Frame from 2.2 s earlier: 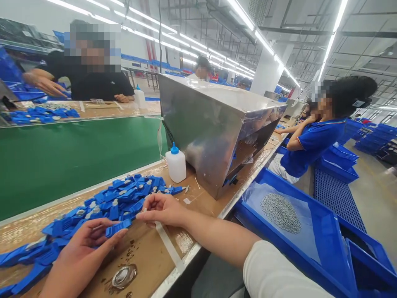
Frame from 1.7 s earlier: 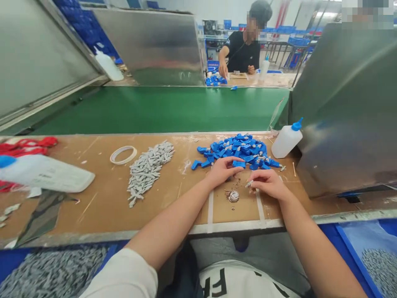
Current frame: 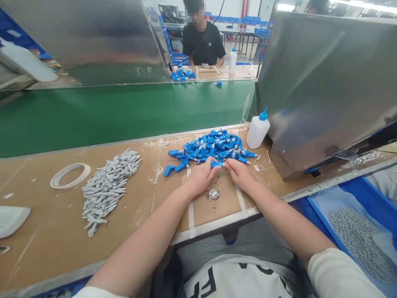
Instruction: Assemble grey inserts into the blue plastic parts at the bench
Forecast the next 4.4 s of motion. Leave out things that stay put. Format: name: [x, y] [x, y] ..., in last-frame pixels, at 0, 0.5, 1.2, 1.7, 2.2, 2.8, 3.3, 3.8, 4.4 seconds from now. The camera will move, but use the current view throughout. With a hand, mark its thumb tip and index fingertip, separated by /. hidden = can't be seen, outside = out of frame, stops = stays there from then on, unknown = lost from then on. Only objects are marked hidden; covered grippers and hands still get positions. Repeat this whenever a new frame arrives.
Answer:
blue plastic part: hidden hidden [208, 171] [167, 148] [214, 176] [211, 172] [214, 160] [214, 164] [207, 161]
small grey insert: hidden hidden hidden [88, 227] [224, 178] [216, 169] [219, 191] [217, 189] [231, 161]
left hand: [219, 166]/[217, 165] [212, 158]/[209, 150] [205, 157]/[214, 166] [168, 145]/[172, 145] [225, 179]/[223, 182] [213, 162]/[211, 173] [214, 162]/[218, 159] [211, 159]/[216, 166] [215, 159]/[213, 160]
right hand: [225, 164]/[228, 173] [226, 164]/[229, 172] [108, 225]/[107, 226] [95, 233]/[106, 229] [224, 184]/[230, 188] [216, 173]/[224, 175] [223, 188]/[227, 191] [218, 188]/[227, 192] [232, 156]/[236, 164]

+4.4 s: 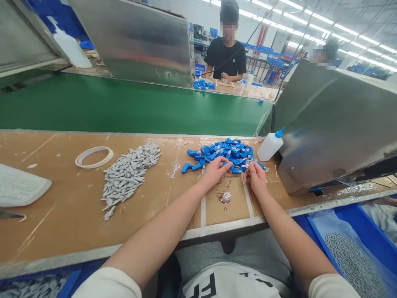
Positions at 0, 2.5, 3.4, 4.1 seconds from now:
blue plastic part: hidden hidden [207, 167] [193, 168]
left hand: [232, 164]/[229, 165] [264, 148]/[256, 155] [211, 135]/[213, 140] [191, 156]/[187, 157]
right hand: [249, 163]/[250, 172] [236, 169]/[241, 176] [247, 166]/[243, 174] [239, 168]/[241, 177]

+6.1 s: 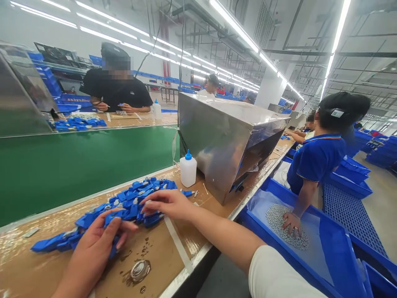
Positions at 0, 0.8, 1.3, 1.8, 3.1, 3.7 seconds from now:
blue plastic part: [114, 222] [122, 223] [126, 223] [124, 225] [131, 229] [129, 233]
small grey insert: [146, 209] [158, 213] [152, 246] [140, 263] [148, 221] [145, 229]
right hand: [139, 206]/[144, 205] [159, 217]/[151, 217] [154, 239]/[150, 246] [152, 259]/[143, 272] [154, 220]/[148, 222] [147, 231]/[153, 234]

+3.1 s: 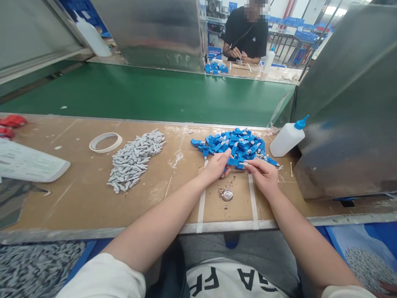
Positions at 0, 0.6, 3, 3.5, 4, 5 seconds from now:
small grey insert: hidden hidden hidden [242, 186] [234, 193] [240, 166]
right hand: [248, 166]/[243, 164] [238, 169]/[239, 174] unknown

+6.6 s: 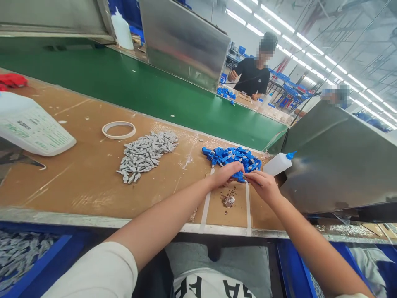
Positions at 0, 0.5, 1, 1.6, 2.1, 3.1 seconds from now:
pile of blue plastic parts: [234, 158] [234, 158] [234, 158] [239, 162] [236, 137] [252, 134]
left hand: [244, 163]/[243, 173] [234, 171]/[238, 172] [239, 174]/[241, 174] [225, 167]/[224, 151] [227, 146]/[228, 131] [179, 195]/[179, 191]
right hand: [248, 177]/[243, 176] [241, 179]/[240, 182] [237, 183]/[238, 186] [236, 178]/[252, 161] [230, 146]/[243, 137] [268, 189]/[264, 188]

